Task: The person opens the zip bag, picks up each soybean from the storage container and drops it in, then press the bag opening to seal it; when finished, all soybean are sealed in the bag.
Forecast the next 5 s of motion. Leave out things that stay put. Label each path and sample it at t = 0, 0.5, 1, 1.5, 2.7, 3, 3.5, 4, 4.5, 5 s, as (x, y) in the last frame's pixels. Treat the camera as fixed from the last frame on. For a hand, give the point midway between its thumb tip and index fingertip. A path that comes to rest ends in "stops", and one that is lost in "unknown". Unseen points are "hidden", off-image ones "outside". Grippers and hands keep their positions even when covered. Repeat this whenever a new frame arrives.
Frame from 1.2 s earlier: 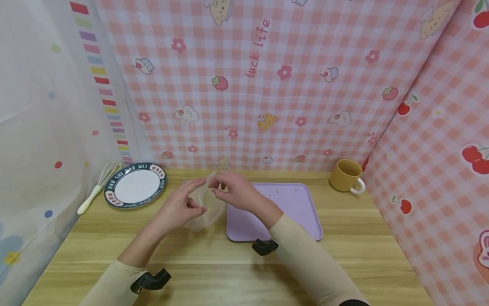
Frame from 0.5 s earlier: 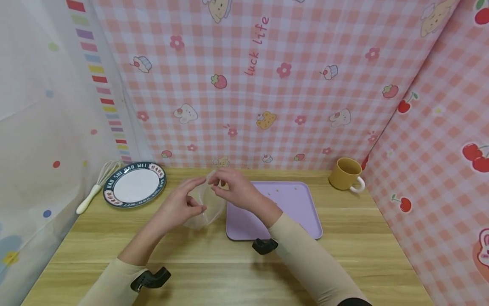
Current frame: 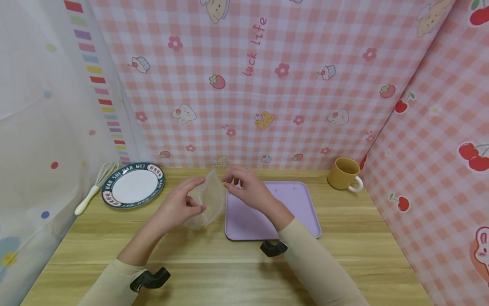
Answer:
small yellow soybean: (293, 189) (293, 189) (293, 189) (293, 189) (294, 189) (290, 188) (273, 187) (251, 187) (229, 188) (216, 187)
right hand: (224, 182) (261, 182) (288, 185) (292, 187) (290, 188) (287, 187) (271, 185) (250, 185) (229, 185) (216, 185)

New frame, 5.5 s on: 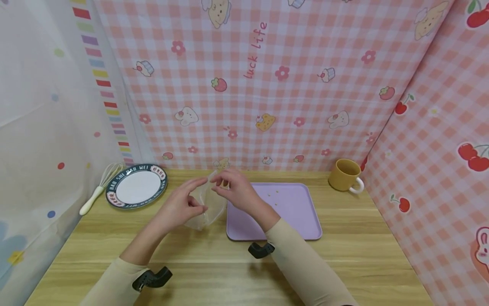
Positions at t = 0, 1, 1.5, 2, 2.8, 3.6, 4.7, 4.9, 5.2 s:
small yellow soybean: (276, 204) (276, 204) (276, 204) (276, 204) (275, 204) (274, 204) (246, 190) (236, 188) (222, 187)
right hand: (213, 184) (236, 183) (266, 188) (272, 199) (274, 202) (272, 202) (244, 189) (235, 187) (222, 186)

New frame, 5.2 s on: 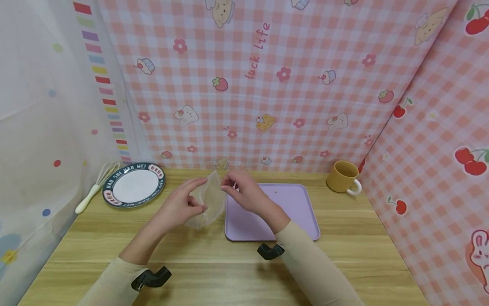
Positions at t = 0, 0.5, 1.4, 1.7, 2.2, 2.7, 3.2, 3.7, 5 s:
small yellow soybean: (222, 187) (211, 188) hidden hidden hidden hidden hidden hidden hidden
small yellow soybean: (275, 192) (275, 192) (275, 192) (275, 192) (275, 192) (275, 192) (276, 193) (276, 193) (216, 192)
right hand: (222, 186) (213, 189) (224, 183) (248, 179) (272, 184) (273, 190) (273, 191) (274, 192) (217, 189)

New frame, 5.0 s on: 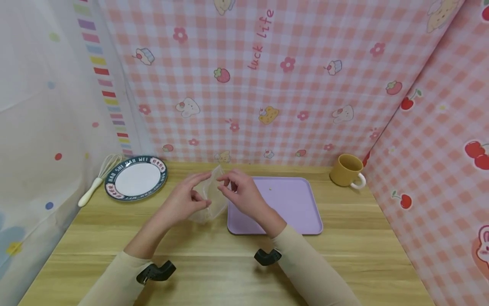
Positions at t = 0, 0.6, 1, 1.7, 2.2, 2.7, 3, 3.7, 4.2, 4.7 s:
small yellow soybean: (270, 190) (270, 190) (270, 190) (270, 190) (270, 192) (270, 190) (270, 190) (247, 185) (222, 181) (218, 181)
right hand: (219, 183) (233, 181) (265, 176) (268, 186) (267, 188) (268, 188) (268, 188) (246, 183) (223, 179) (219, 179)

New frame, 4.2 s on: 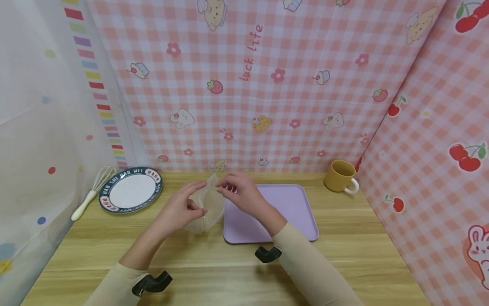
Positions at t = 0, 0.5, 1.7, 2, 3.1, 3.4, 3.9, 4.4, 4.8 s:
small yellow soybean: (239, 203) (239, 203) (239, 203) (239, 203) (240, 203) (240, 204) (240, 199) (237, 194) (227, 192)
right hand: (218, 187) (214, 187) (237, 194) (237, 197) (238, 201) (239, 202) (240, 197) (237, 192) (228, 191)

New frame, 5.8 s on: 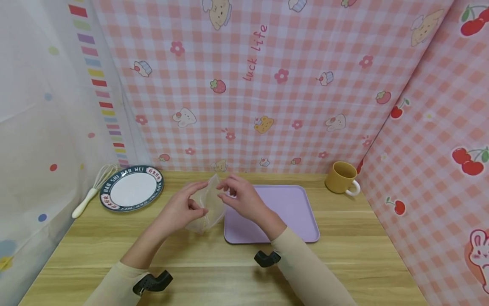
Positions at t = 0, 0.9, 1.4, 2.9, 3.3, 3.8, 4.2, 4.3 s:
small yellow soybean: hidden (243, 197) (243, 197) (241, 191) (232, 188) (221, 192) hidden hidden
right hand: (218, 191) (243, 186) (242, 193) (240, 189) (232, 187) (221, 190) stops

